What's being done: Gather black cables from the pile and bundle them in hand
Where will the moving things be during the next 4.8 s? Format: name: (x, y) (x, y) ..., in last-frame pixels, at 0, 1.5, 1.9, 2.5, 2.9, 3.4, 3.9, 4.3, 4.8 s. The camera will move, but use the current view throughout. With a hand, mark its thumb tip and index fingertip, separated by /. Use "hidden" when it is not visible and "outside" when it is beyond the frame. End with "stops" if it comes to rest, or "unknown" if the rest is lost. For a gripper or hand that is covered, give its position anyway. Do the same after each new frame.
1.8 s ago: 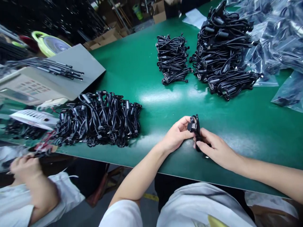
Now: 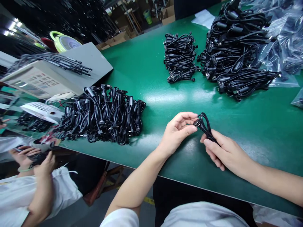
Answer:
bundle of black USB cables: (205, 127) (236, 137) (238, 134) (241, 128) (232, 128) (234, 129) (231, 128) (230, 126) (237, 131)
coiled black USB cable: hidden hidden hidden hidden (127, 99) (156, 103) (171, 95) (171, 114) (204, 115)
right hand: (203, 140)/(203, 143) (227, 134)/(209, 133) unknown

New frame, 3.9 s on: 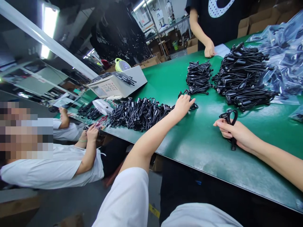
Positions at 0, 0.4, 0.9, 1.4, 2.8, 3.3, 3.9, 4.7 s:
bundle of black USB cables: (231, 126) (231, 125) (234, 127) (227, 129) (230, 133) (223, 134) (224, 134) (223, 142)
coiled black USB cable: (188, 103) (187, 116) (210, 114) (210, 118) (213, 124) (209, 125) (209, 125) hidden
left hand: (189, 102)/(193, 99) (184, 112)/(190, 112) (216, 116)/(214, 113) (208, 114)/(203, 113) (207, 118)/(210, 117) (206, 114)/(209, 119) (207, 114)/(209, 119) (213, 119)/(213, 119)
right hand: (216, 121)/(215, 125) (216, 121)/(214, 126) (219, 122)/(215, 123) (222, 128)/(220, 128) (215, 131)/(210, 133) (223, 135)/(214, 130) (221, 135)/(214, 133) (210, 134)/(210, 138)

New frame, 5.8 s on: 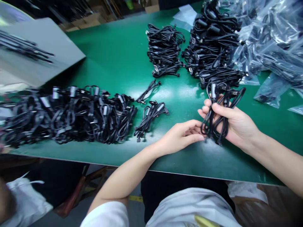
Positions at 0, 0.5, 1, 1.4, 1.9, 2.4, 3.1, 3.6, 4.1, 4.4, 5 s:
bundle of black USB cables: (220, 113) (216, 117) (219, 119) (212, 120) (208, 122) (209, 121) (212, 122) (205, 134) (203, 127) (219, 111) (217, 111)
coiled black USB cable: (148, 91) (153, 86) (192, 106) (185, 110) (182, 113) (184, 115) (192, 111) hidden hidden hidden hidden
left hand: (205, 136)/(206, 129) (150, 89)/(150, 85) (193, 117)/(201, 109) (186, 112)/(178, 104) (183, 111)/(176, 110) (182, 112)/(176, 109) (187, 119)/(183, 105) (187, 117)/(190, 111) (189, 117)/(188, 111) (206, 138)/(200, 138) (205, 132)/(204, 141)
right hand: (211, 105)/(210, 103) (199, 118)/(201, 117) (198, 127)/(197, 119) (196, 130)/(199, 129) (194, 128)/(195, 125) (193, 127)/(194, 125) (194, 126)/(196, 125) (193, 129)/(191, 136) (193, 120)/(191, 121) (211, 99)/(209, 100) (211, 101)/(209, 101)

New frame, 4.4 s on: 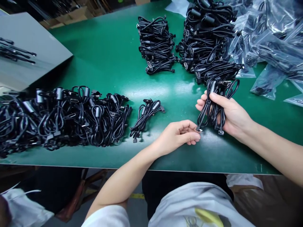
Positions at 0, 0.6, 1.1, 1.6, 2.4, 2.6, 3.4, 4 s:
bundle of black USB cables: (215, 106) (213, 106) (210, 113) (200, 127) (200, 126) (201, 126) (201, 130) (219, 105)
coiled black USB cable: (148, 116) (148, 116) (153, 109) (186, 120) (185, 124) hidden hidden hidden
left hand: (204, 134)/(197, 134) (201, 129)/(201, 137) (161, 111)/(159, 106) (186, 119)/(180, 114) (182, 115)/(181, 110) (187, 123)/(181, 108) (181, 115)/(186, 105) (200, 130)/(194, 120)
right hand: (207, 94)/(204, 95) (206, 95)/(204, 96) (194, 114)/(194, 113) (188, 131)/(184, 123) (188, 126)/(185, 122) (188, 129)/(186, 121) (189, 132)/(185, 120) (205, 101)/(205, 100)

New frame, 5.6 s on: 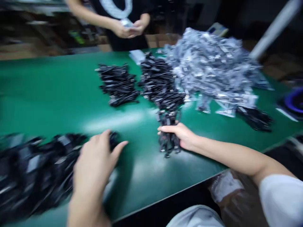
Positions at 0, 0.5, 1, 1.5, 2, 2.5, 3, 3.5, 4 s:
bundle of black USB cables: (169, 131) (155, 124) (117, 79) (120, 81) stops
small bundle of black USB cables: (113, 142) (107, 140) (87, 135) (106, 146) (143, 156) (143, 155) (140, 150) (140, 152) (153, 128)
left hand: (128, 141)/(120, 133) (112, 146)/(110, 137) (92, 137)/(93, 129) (100, 141)/(102, 133) (141, 145)/(142, 143) (136, 143)/(141, 142) (138, 147)/(138, 133) (135, 150)/(138, 138) (148, 148)/(147, 133)
right hand: (160, 130)/(162, 130) (139, 128)/(141, 123) (111, 87)/(114, 73) (114, 146)/(118, 139) (139, 166)/(145, 170) (140, 163)/(148, 169) (139, 157)/(143, 161) (140, 160)/(144, 165) (146, 122)/(146, 123)

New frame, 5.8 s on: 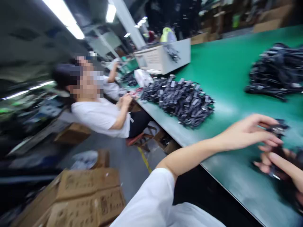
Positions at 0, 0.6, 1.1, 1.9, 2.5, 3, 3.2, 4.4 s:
small bundle of black USB cables: (283, 161) outside outside (294, 169) outside outside outside outside
coiled black USB cable: (277, 132) (283, 144) (289, 144) hidden hidden hidden hidden hidden
left hand: (281, 138)/(278, 125) (284, 137)/(274, 131) (286, 136)/(279, 128) (280, 132)/(288, 134) outside/(291, 162) outside/(297, 176) outside/(296, 173) (222, 121)/(220, 120)

